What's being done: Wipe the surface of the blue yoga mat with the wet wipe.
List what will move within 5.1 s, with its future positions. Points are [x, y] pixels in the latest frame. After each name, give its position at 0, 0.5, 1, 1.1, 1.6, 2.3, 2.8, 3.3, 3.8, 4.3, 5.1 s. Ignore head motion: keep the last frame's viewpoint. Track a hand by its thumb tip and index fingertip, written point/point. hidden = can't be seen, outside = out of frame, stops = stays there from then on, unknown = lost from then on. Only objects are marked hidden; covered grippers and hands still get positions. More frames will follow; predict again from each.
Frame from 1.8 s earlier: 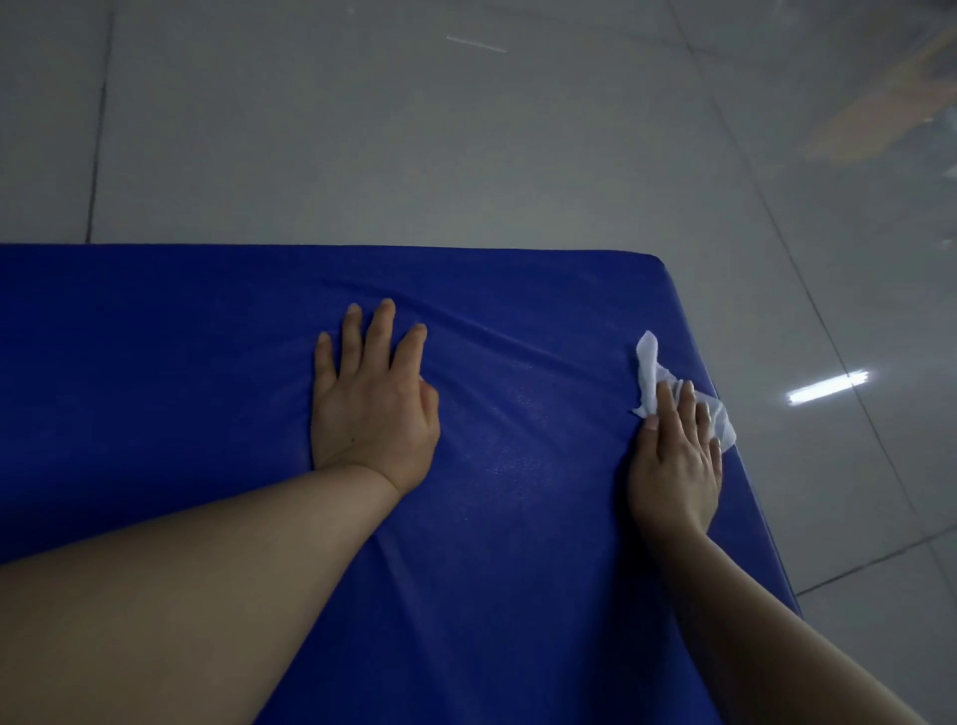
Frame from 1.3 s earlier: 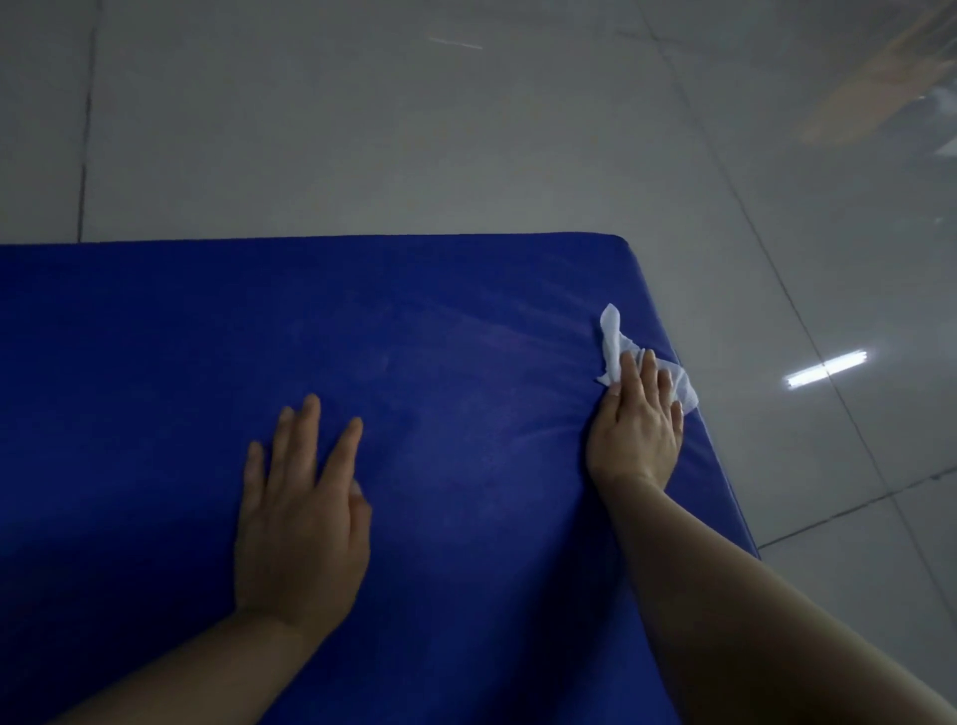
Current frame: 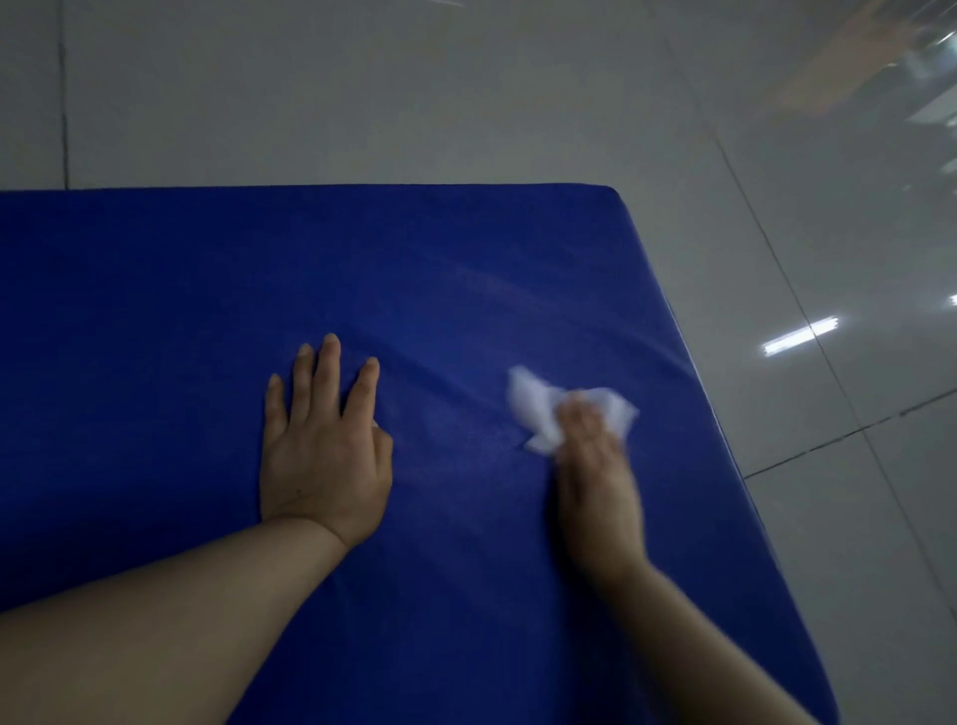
white wet wipe: [568, 410] [537, 438] [507, 422] [465, 499] [622, 430] [633, 477] [719, 507] [583, 584] [537, 674] [745, 488] [602, 664]
left hand: [366, 421]/[358, 360] [366, 421]/[358, 361] [365, 421]/[357, 361] [366, 423]/[355, 362] [364, 419]/[358, 362] [369, 417]/[360, 357] [433, 598]/[452, 541] [438, 598]/[444, 532] [433, 597]/[443, 532] [440, 597]/[439, 536] [427, 591]/[445, 534]
right hand: [566, 457]/[557, 408] [530, 508]/[510, 428] [514, 468]/[475, 420] [469, 559]/[426, 507] [571, 456]/[586, 404] [601, 513]/[603, 455] [686, 530]/[686, 478] [573, 643]/[546, 583] outside/[498, 675] [719, 493]/[736, 459] [592, 716]/[579, 642]

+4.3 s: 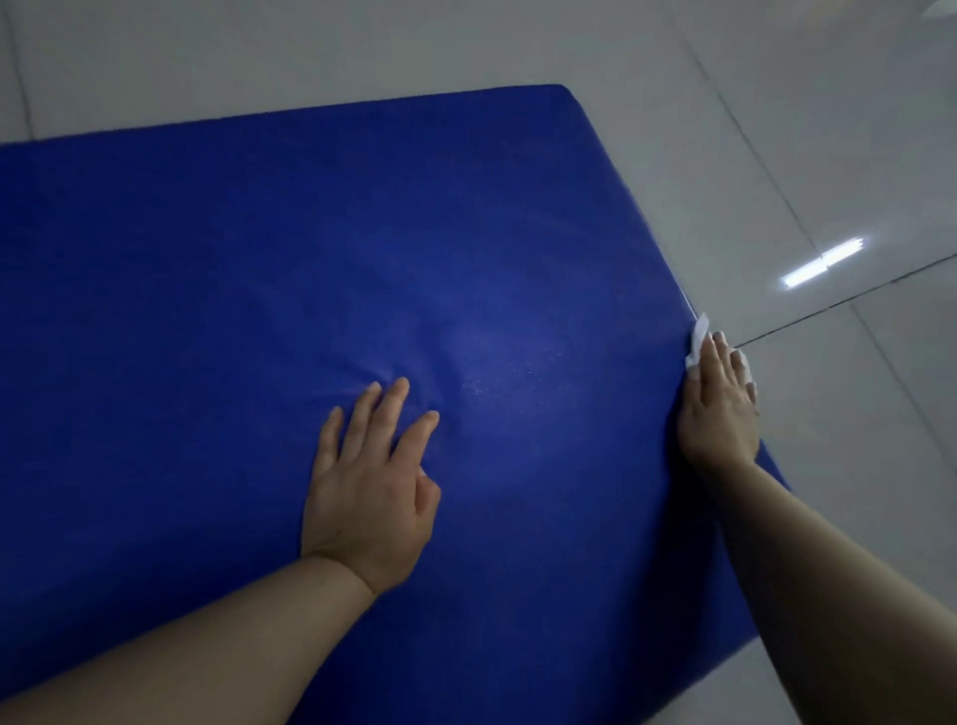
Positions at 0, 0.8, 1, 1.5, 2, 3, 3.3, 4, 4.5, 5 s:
white wet wipe: [718, 356] [578, 514] [682, 446] [661, 484] [661, 482] [704, 529] [758, 510] [714, 563] [642, 582] [589, 525]
left hand: [417, 464]/[418, 423] [408, 466]/[421, 418] [480, 589]/[508, 525] [527, 651]/[538, 557] [541, 626]/[540, 558] [412, 616]/[417, 548] [410, 615]/[418, 549] [410, 615]/[421, 546] [409, 615]/[419, 548] [399, 614]/[419, 550]
right hand: [692, 364]/[709, 332] [572, 560]/[556, 499] [664, 471]/[678, 421] [636, 520]/[648, 461] [632, 503]/[653, 451] [665, 543]/[688, 493] [728, 523]/[749, 483] [689, 587]/[711, 537] [610, 617]/[616, 557] [561, 559]/[572, 499]

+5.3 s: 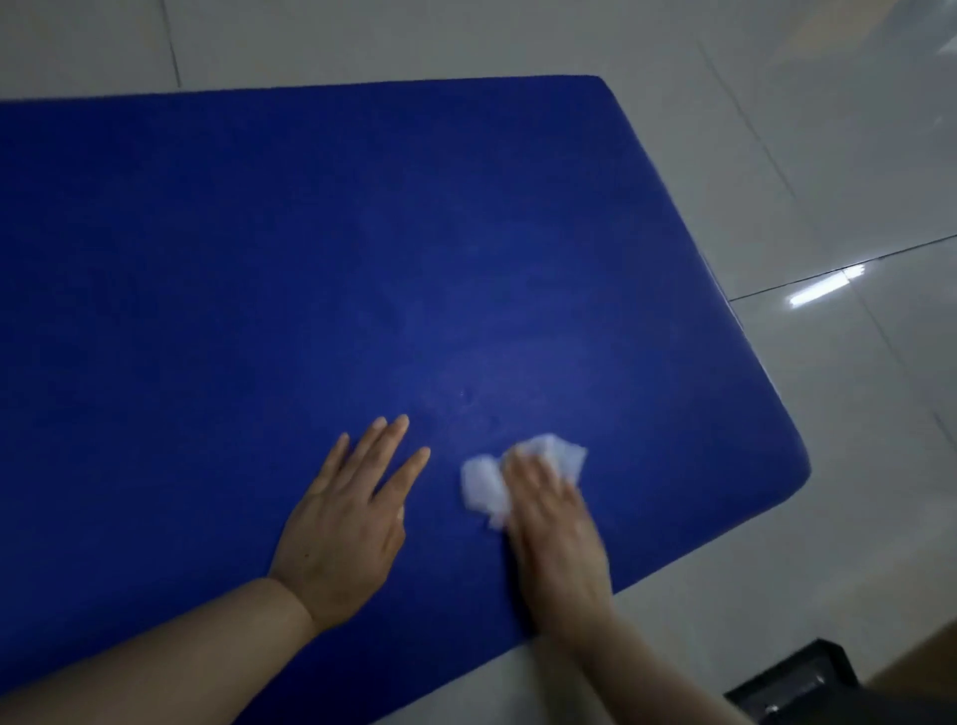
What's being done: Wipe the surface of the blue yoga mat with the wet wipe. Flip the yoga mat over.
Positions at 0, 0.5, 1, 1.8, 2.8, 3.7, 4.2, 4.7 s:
white wet wipe: [520, 477] [546, 487] [696, 461] [749, 432] [569, 542] hidden hidden hidden
left hand: [397, 500]/[410, 453] [330, 494]/[336, 441] [324, 500]/[339, 450] [321, 484]/[339, 449] [235, 549]/[273, 485] unknown
right hand: [507, 512]/[504, 457] [541, 519]/[531, 469] [670, 461]/[707, 445] [725, 413]/[771, 428] [565, 577]/[575, 534] outside unknown

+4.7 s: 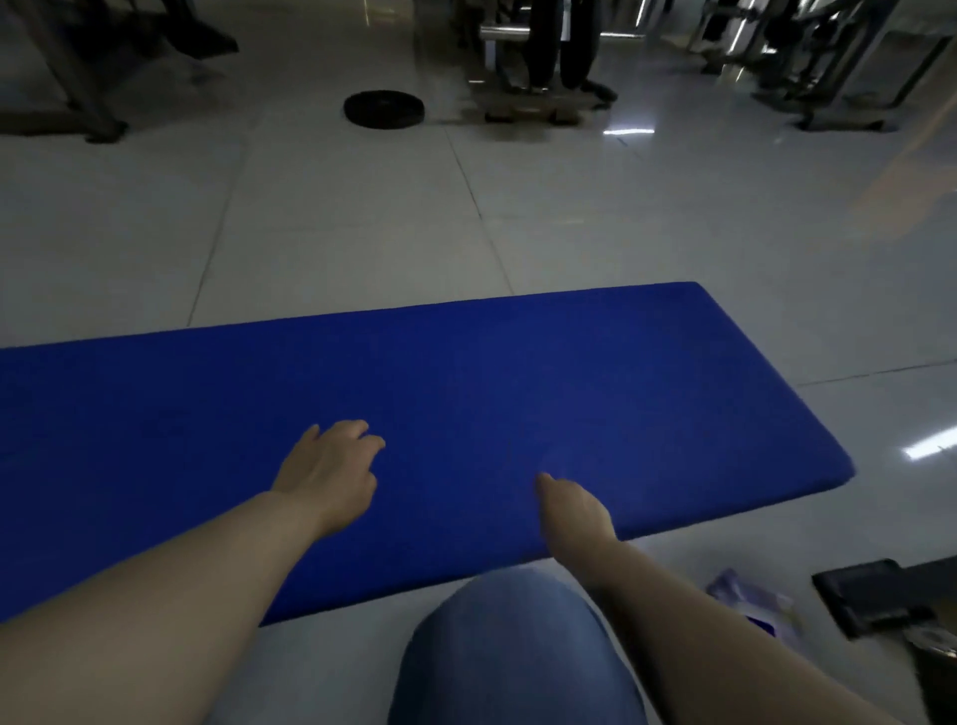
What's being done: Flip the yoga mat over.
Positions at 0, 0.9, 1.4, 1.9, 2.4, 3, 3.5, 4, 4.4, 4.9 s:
blue yoga mat: [351, 441] [351, 441] [351, 441] [347, 428] [316, 328] [223, 294] [260, 325] [279, 302] [314, 306] [342, 399]
white wet wipe: hidden [435, 492] [441, 512] [448, 459] [459, 352] outside [439, 122] [423, 113] [401, 261] [388, 346]
left hand: [360, 455]/[381, 430] [275, 615]/[264, 527] [266, 615]/[273, 539] [201, 553]/[243, 495] [94, 368]/[144, 343] outside outside [126, 174]/[100, 106] [208, 194]/[194, 137] [269, 367]/[263, 348]
right hand: [553, 503]/[544, 496] [392, 557]/[408, 488] [437, 622]/[414, 510] [426, 512]/[409, 463] [430, 319]/[399, 300] [402, 64]/[354, 39] [380, 159]/[339, 151] [340, 77]/[359, 119] [395, 145]/[382, 138] [360, 349]/[371, 333]

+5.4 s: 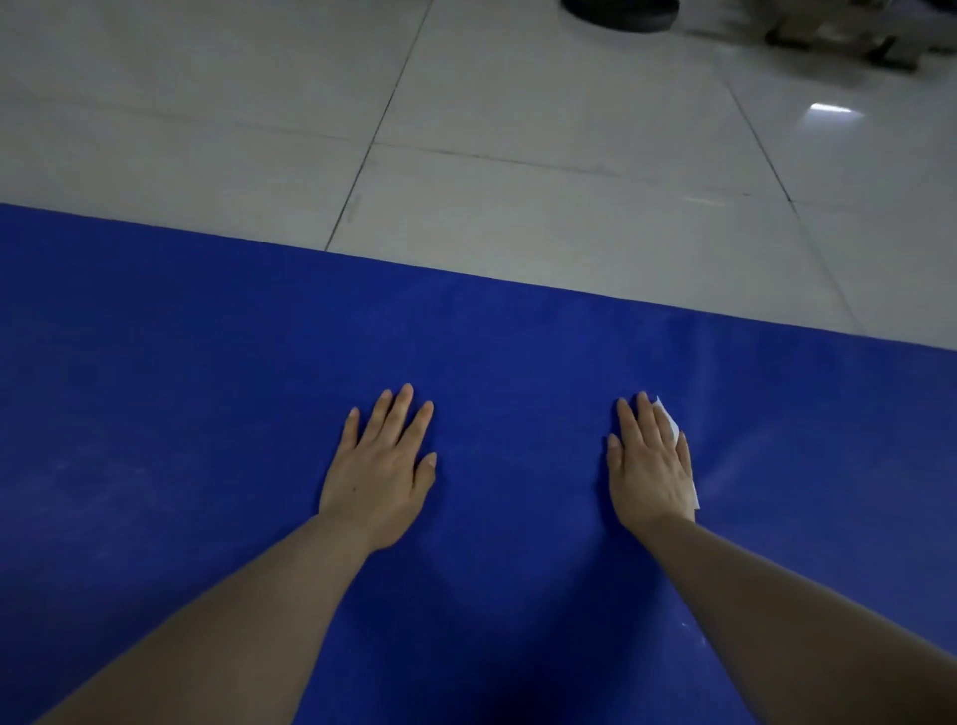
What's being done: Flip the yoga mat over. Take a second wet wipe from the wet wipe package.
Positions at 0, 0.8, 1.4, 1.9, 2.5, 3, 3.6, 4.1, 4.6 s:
white wet wipe: [673, 441] [661, 507] hidden hidden hidden hidden hidden outside outside
left hand: [430, 450]/[422, 395] [453, 510]/[455, 447] unknown
right hand: [618, 432]/[627, 395] [641, 488]/[681, 538] unknown

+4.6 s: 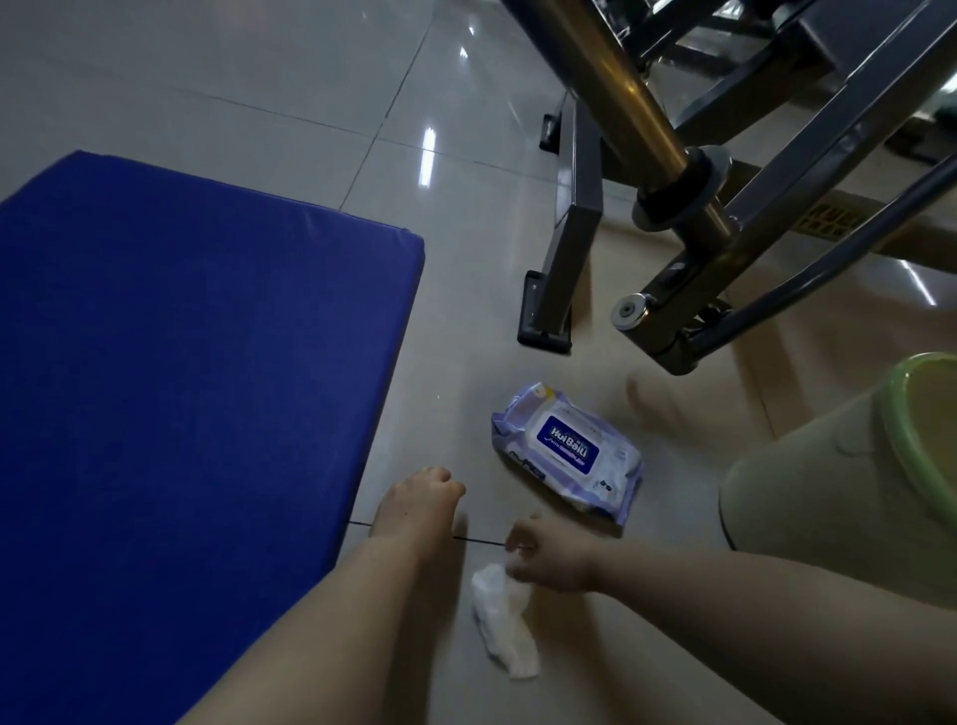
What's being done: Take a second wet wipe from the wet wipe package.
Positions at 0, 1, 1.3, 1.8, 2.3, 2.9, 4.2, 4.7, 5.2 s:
purple wet wipe package: [568, 450] [552, 452] stops
left hand: [449, 512]/[463, 483] [529, 474]/[520, 450] [555, 462]/[558, 417] [555, 462]/[554, 419] [549, 396]/[527, 398] [544, 429]/[534, 423] [525, 427]/[533, 438] stops
right hand: [502, 561]/[503, 540] [585, 477]/[587, 464] [576, 465]/[574, 425] [559, 469]/[575, 423] [575, 454]/[590, 434] [578, 454]/[563, 439] [549, 436]/[552, 441] [558, 428]/[554, 427] [576, 431]/[572, 435]

